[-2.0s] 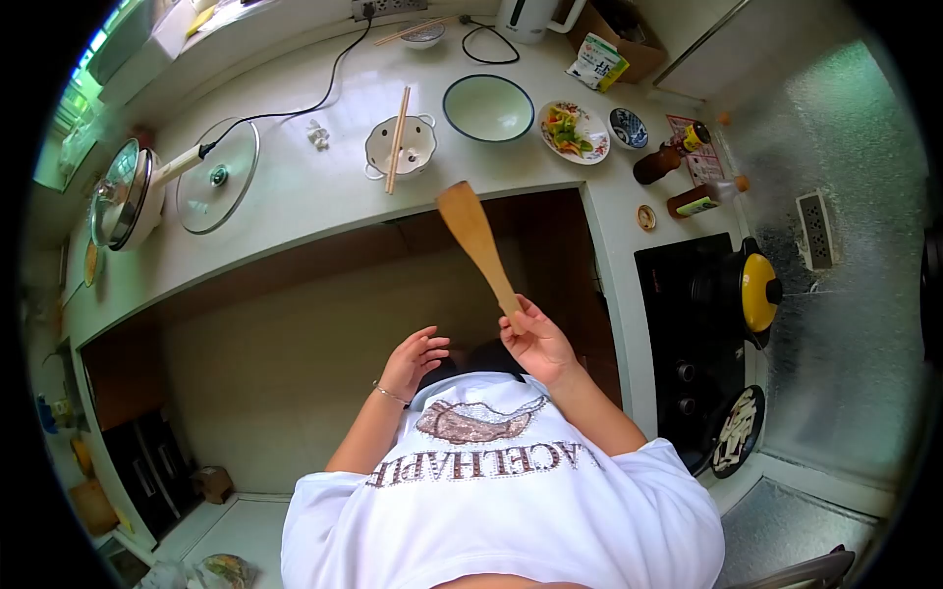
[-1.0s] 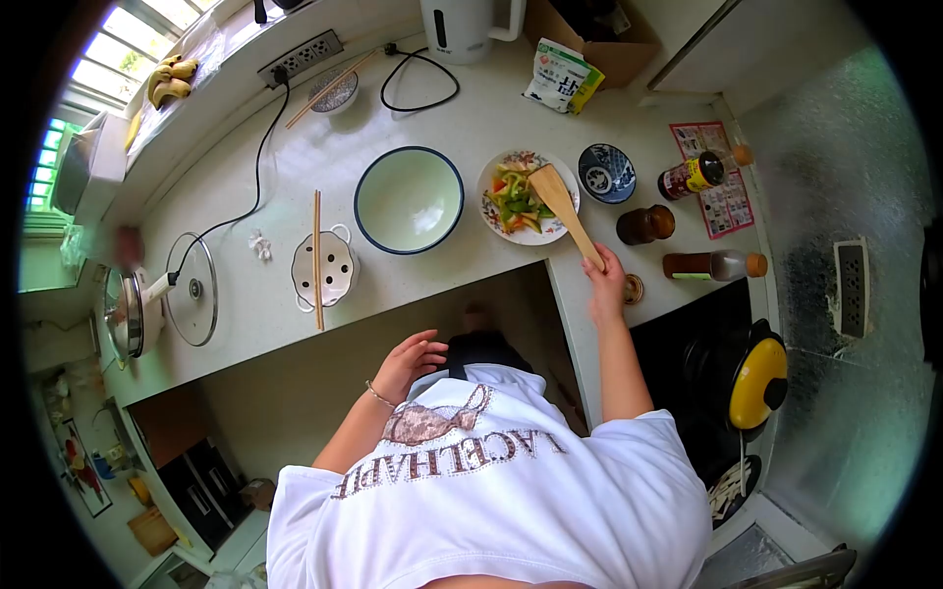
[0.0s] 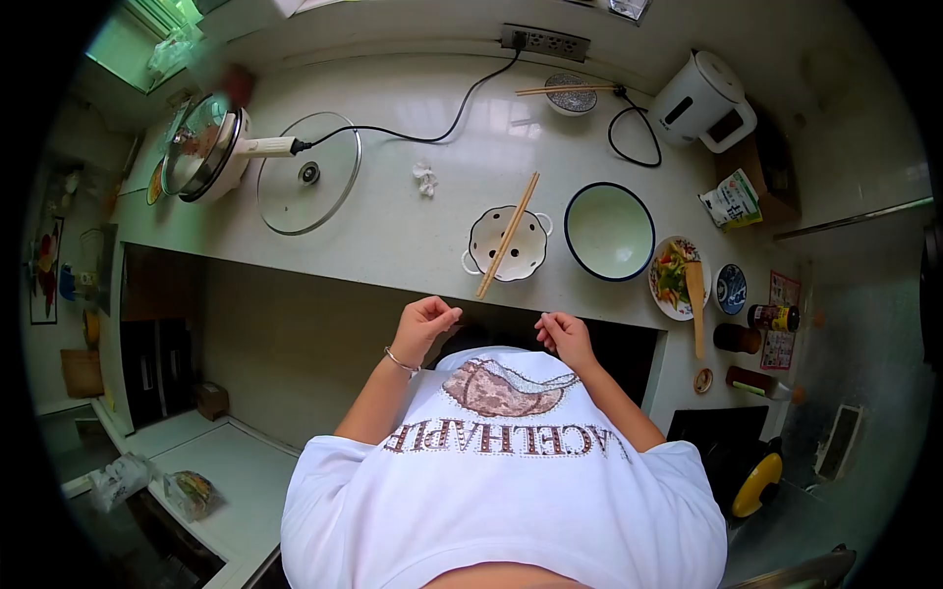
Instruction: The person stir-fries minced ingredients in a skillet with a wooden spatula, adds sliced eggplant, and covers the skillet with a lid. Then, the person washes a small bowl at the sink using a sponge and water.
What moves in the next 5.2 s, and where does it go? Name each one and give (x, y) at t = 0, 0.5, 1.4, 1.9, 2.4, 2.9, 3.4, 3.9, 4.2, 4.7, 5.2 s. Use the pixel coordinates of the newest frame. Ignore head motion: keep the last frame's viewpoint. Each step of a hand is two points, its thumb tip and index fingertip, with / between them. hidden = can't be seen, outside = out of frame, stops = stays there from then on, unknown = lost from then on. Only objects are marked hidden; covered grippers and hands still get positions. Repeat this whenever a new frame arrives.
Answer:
pair of wooden chopsticks: (508, 234) (508, 234) (467, 204) (641, 244) (708, 259) (670, 253) (660, 258) (660, 257) (663, 262) stops
pale green bowl with blue rim: (609, 231) (609, 231) (609, 231) (609, 231) (609, 231) (609, 231) (609, 231) (609, 231) (609, 231) (611, 231) (579, 198)
white polka-dot bowl with handles: (507, 243) (500, 230) (477, 213) stops
left hand: (459, 312)/(455, 318) (463, 251)/(468, 257) (452, 248)/(459, 265) (598, 310)/(599, 328) (527, 311)/(532, 320) (529, 320)/(534, 329) (519, 322)/(525, 332) (513, 322)/(518, 331) (509, 320)/(515, 331) (496, 320)/(500, 329) (466, 330)/(475, 338)
right hand: (543, 319)/(539, 326) (523, 279)/(534, 255) (551, 317)/(541, 311) (606, 295)/(587, 300) (693, 309)/(693, 305) (658, 308)/(681, 293) (646, 309)/(669, 279) (645, 299)/(674, 278) (652, 306)/(689, 287) (623, 273)/(617, 272) (606, 235)/(600, 235)

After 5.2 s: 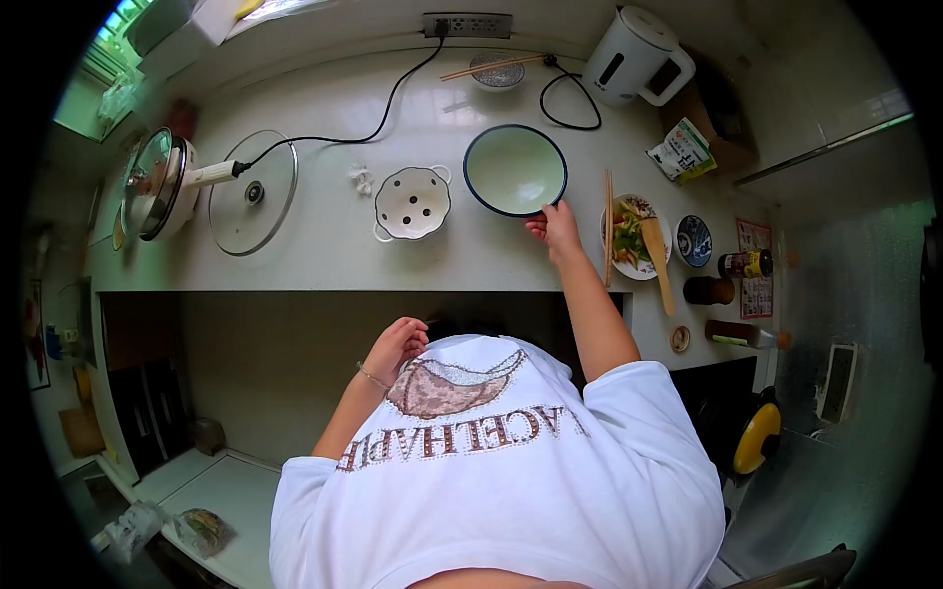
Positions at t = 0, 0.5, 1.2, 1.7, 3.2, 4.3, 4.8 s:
pair of wooden chopsticks: (609, 227) (609, 228) (578, 165) (547, 171) (556, 172) stops
left hand: (415, 321)/(426, 327) (421, 321)/(430, 326) (422, 319)/(433, 325) (414, 318)/(426, 325) (297, 396)/(300, 404) (132, 362)/(137, 369) (128, 283)/(131, 290)
right hand: (546, 204)/(541, 205) (612, 269)/(605, 281) (579, 217)/(569, 229) (545, 204)/(535, 218) (278, 363)/(285, 360) (149, 353)/(155, 353) (148, 295)/(153, 294)

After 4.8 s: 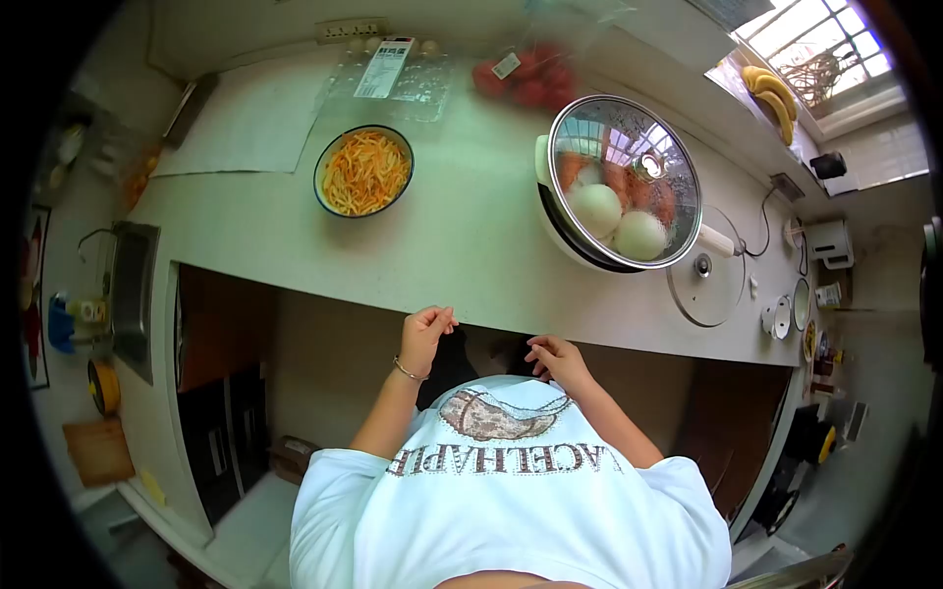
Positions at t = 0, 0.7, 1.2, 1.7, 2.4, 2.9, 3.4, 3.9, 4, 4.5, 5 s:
glass lid with metal rim: (704, 265) (704, 265) (704, 265) (704, 265) (704, 265) (704, 265) (710, 295) (702, 342) (705, 354) (774, 405) (815, 477)
left hand: (452, 309)/(456, 324) (486, 283)/(488, 294) (564, 354)/(565, 359) (667, 413)/(668, 414) (681, 423)/(681, 425) (658, 405)/(659, 408) (678, 359)/(679, 350) (689, 336)/(699, 337) (699, 341)/(711, 347) (785, 394)/(785, 411) (825, 484)/(818, 489)
right hand: (537, 347)/(530, 343) (547, 357)/(543, 354) (715, 384)/(712, 378) (775, 334)/(771, 331) (769, 335)/(766, 333) (723, 328)/(714, 326) (721, 349)/(717, 347) (719, 397)/(715, 394) (720, 413)/(718, 409) (760, 469)/(762, 462) (756, 546)/(758, 537)

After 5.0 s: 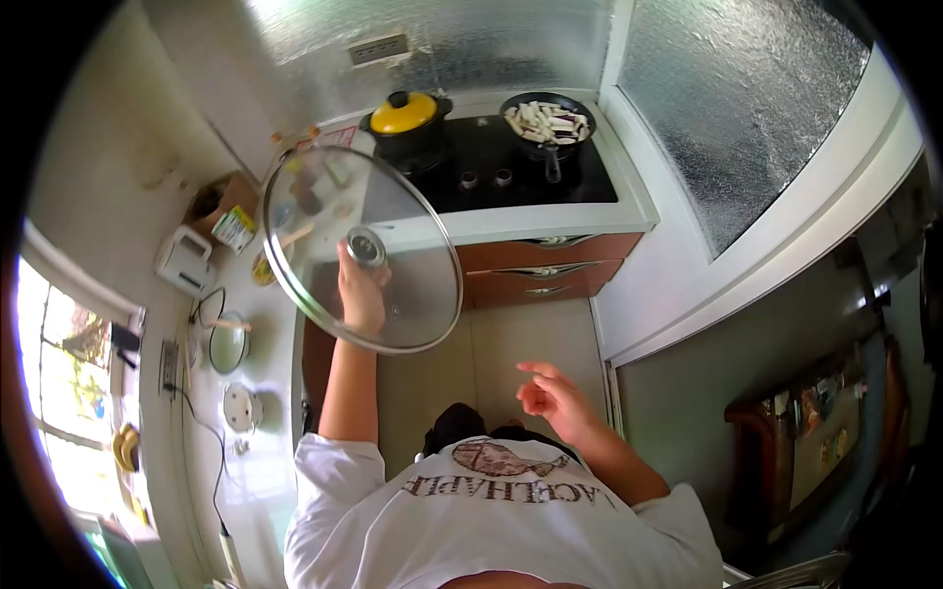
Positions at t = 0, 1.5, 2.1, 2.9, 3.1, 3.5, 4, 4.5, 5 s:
glass lid with metal rim: (364, 247) (548, 121) stops
left hand: (339, 244)/(369, 243) (558, 105)/(554, 98) (558, 106)/(555, 99) (567, 97)/(564, 88) (542, 144)/(535, 148) (543, 155)/(540, 158) (514, 154)/(517, 150) (501, 151)/(502, 140) (498, 150)/(498, 131)
right hand: (538, 379)/(520, 371) (621, 234)/(617, 231) (618, 238)/(613, 235) (598, 233)/(594, 235) (574, 183)/(570, 186) (540, 184)/(540, 178) (590, 254)/(587, 254) (599, 263)/(596, 265) (604, 266)/(600, 266)

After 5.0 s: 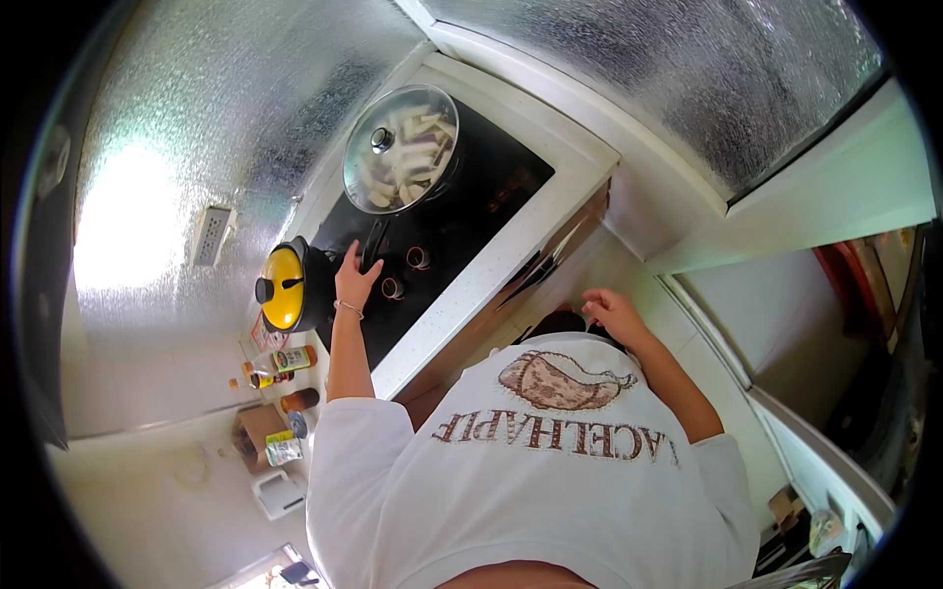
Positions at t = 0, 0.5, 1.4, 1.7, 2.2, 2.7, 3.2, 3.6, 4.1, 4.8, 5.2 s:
white polka-dot bowl with handles: hidden (406, 568) (406, 568) (404, 568) outside outside outside outside outside outside outside
left hand: (380, 264)/(361, 240) (504, 462)/(495, 448) (446, 587)/(442, 580) (424, 575)/(423, 568) outside outside outside outside unknown
right hand: (590, 305)/(587, 298) (500, 367)/(494, 360) (408, 560)/(401, 550) (393, 561)/(392, 556) outside/(404, 585) outside outside outside outside stops

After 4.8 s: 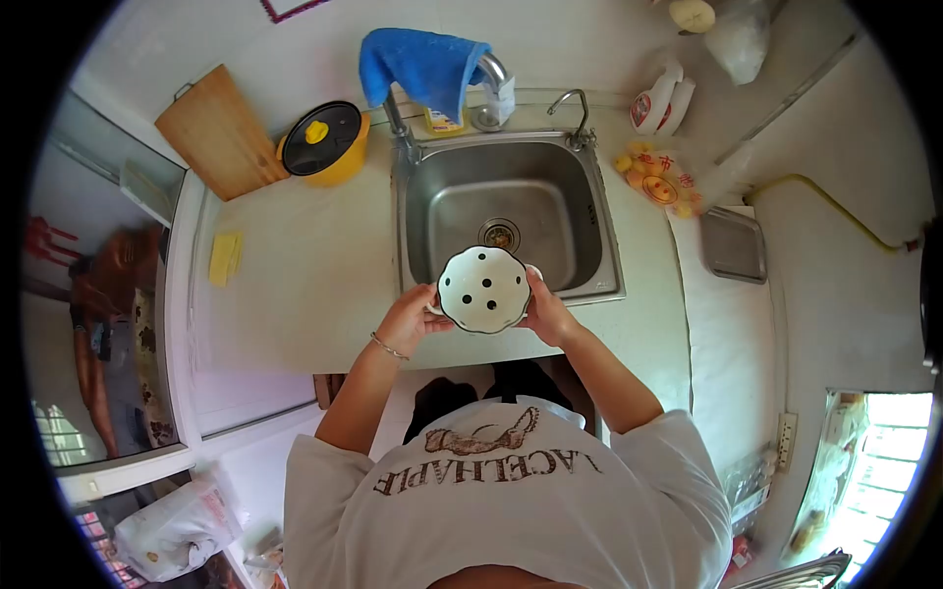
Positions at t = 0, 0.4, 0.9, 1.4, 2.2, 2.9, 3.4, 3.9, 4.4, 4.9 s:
white polka-dot bowl with handles: (483, 289) (497, 206) (494, 178) (493, 177) (491, 186) (506, 190) (503, 143) (483, 85) (470, 67) (471, 67)
metal faucet lever: (398, 149) (409, 129) (394, 129) (387, 135) (391, 129) (401, 124) hidden hidden hidden hidden
yellow dish soap pump bottle: (443, 113) (443, 113) (443, 113) (443, 113) (443, 113) (443, 113) (443, 113) (443, 113) (439, 51) (446, 47)
left hand: (434, 283)/(445, 293) (407, 167)/(398, 141) (411, 173)/(403, 147) (415, 186)/(400, 153) (412, 174)/(400, 140) (411, 168)/(401, 134) (447, 127)/(447, 110) (440, 69)/(435, 44) (437, 42)/(439, 43) (446, 57)/(450, 43)
right hand: (533, 265)/(506, 273) (543, 192)/(518, 205) (537, 170)/(518, 182) (534, 165)/(520, 175) (530, 174)/(518, 184) (549, 177)/(528, 186) (542, 132)/(523, 147) (516, 79)/(496, 94) (503, 61)/(484, 78) (500, 62)/(483, 74)

